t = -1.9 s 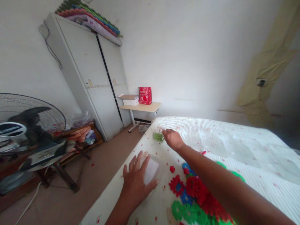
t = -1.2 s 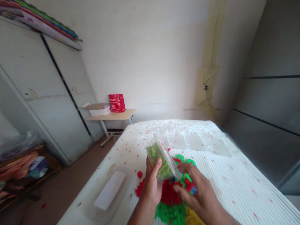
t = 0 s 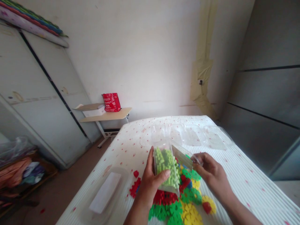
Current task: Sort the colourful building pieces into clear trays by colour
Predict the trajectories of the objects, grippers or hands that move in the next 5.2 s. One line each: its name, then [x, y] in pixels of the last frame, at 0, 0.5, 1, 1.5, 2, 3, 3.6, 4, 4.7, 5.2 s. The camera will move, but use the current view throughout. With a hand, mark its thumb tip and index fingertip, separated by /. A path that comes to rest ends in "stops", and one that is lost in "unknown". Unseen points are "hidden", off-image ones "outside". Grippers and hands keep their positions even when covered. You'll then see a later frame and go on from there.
clear plastic tray: [166, 169] [167, 169] [164, 169] [147, 155] [143, 148] [139, 132] [138, 134] [137, 136] [143, 138] [143, 138]
clear lid with paper label: [184, 158] [191, 156] [192, 154] [200, 156] [200, 185] hidden hidden hidden [201, 178] [200, 180]
bunch of lime green square pieces: [167, 167] [173, 172] [177, 188] stops
left hand: [168, 169]/[153, 148] [171, 173]/[155, 146] [169, 173]/[151, 144] [143, 158]/[135, 142] [128, 151]/[141, 145] [119, 162]/[122, 156] [119, 161]/[121, 156] [118, 162]/[121, 156] [104, 174]/[104, 171] [94, 182]/[95, 178]
right hand: [194, 163]/[198, 166] [199, 162]/[204, 166] [202, 162]/[204, 165] [211, 166]/[211, 167] [200, 187]/[192, 175] [143, 139]/[143, 140] [142, 142]/[142, 143] [143, 142]/[142, 142] [217, 192]/[206, 173] [216, 202]/[204, 188]

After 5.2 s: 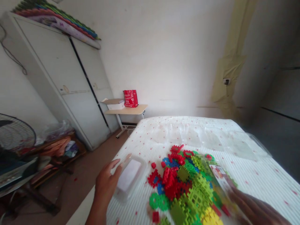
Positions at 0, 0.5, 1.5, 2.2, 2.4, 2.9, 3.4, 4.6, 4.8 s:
clear lid with paper label: [224, 186] [189, 182] [127, 175] [131, 175] stops
bunch of lime green square pieces: [196, 194] [196, 194] [196, 194] [196, 194] [196, 194] [199, 188] [200, 187] [203, 168] [203, 174]
pile of colourful building pieces: [187, 186] [187, 186] [187, 186] [187, 186] [187, 186] [186, 187] [187, 185] [194, 180] [194, 182]
left hand: [121, 164]/[121, 161] [161, 170]/[161, 162] [123, 159]/[125, 159] [131, 185]/[129, 162] [142, 211]/[145, 182] [170, 215]/[181, 192] outside/[190, 184] [204, 185]/[183, 159] [206, 198]/[180, 162]

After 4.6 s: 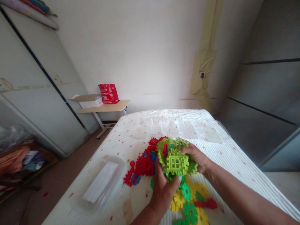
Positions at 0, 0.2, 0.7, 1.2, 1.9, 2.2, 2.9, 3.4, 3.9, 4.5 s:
bunch of lime green square pieces: [176, 159] [176, 165] [168, 185] [177, 193] [182, 186] [182, 181] hidden hidden hidden hidden
pile of colourful building pieces: [171, 170] [171, 172] [168, 178] [167, 179] [168, 176] [170, 176] [172, 179] [170, 177] [172, 178] [173, 181]
left hand: [177, 175]/[160, 153] [178, 187]/[157, 157] [162, 204]/[152, 171] [158, 217]/[156, 184] [172, 211]/[167, 174] [179, 205]/[169, 168] [170, 210]/[174, 192] [151, 161]/[148, 153] [160, 154]/[154, 148] [165, 160]/[166, 148]
right hand: [180, 153]/[177, 145] [177, 152]/[174, 144] [163, 161]/[161, 148] [192, 188]/[181, 156] [192, 193]/[181, 164] [188, 188]/[181, 161] [171, 173]/[163, 161] [195, 167]/[188, 149] [182, 168]/[177, 147] [175, 167]/[172, 142]

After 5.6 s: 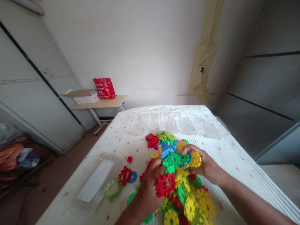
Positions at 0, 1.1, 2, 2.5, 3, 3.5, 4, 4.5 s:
pile of colourful building pieces: [174, 178] [165, 178] [168, 178] [166, 175] [166, 174] [165, 174] [164, 173] [168, 178]
left hand: [167, 181]/[171, 179] [140, 171]/[143, 158] [150, 139]/[148, 137] [155, 136]/[152, 134] [158, 137]/[157, 137] [162, 142]/[159, 136] [165, 155]/[164, 143] [176, 185]/[180, 164]
right hand: [185, 171]/[184, 157] [170, 211]/[148, 176] [171, 141]/[174, 136] [162, 141]/[166, 136] [161, 146]/[162, 136] [161, 149]/[162, 134] [172, 160]/[168, 145] [190, 186]/[181, 168]

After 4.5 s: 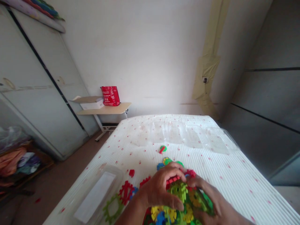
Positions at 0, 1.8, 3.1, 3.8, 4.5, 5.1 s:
pile of colourful building pieces: [174, 200] [179, 205] [177, 200] [175, 193] [174, 193] [176, 195]
right hand: [199, 212]/[189, 189] [160, 172]/[166, 169] outside/[216, 222] [191, 187]/[187, 175] [190, 172]/[179, 160] [189, 176]/[175, 159]

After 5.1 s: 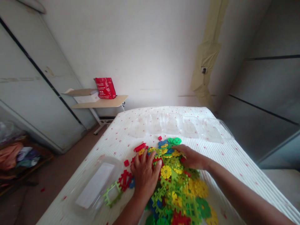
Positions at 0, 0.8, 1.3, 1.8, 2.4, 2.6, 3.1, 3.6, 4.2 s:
pile of colourful building pieces: [172, 181] [173, 183] [168, 185] [169, 189] [168, 190] [167, 190] [166, 189] [172, 182] [171, 179]
left hand: [158, 162]/[155, 152] [152, 159]/[158, 154] [150, 164]/[154, 167] [146, 171]/[149, 163] outside/[116, 211] [121, 221]/[119, 202] [137, 210]/[132, 187] [146, 185]/[150, 173] [151, 149]/[150, 143]
right hand: [185, 164]/[171, 149] [165, 169]/[159, 153] [178, 194]/[159, 187] [182, 200]/[172, 180] [147, 173]/[140, 171] [132, 168]/[124, 164] [138, 185]/[137, 184] [162, 152]/[157, 150] [155, 145]/[157, 144]

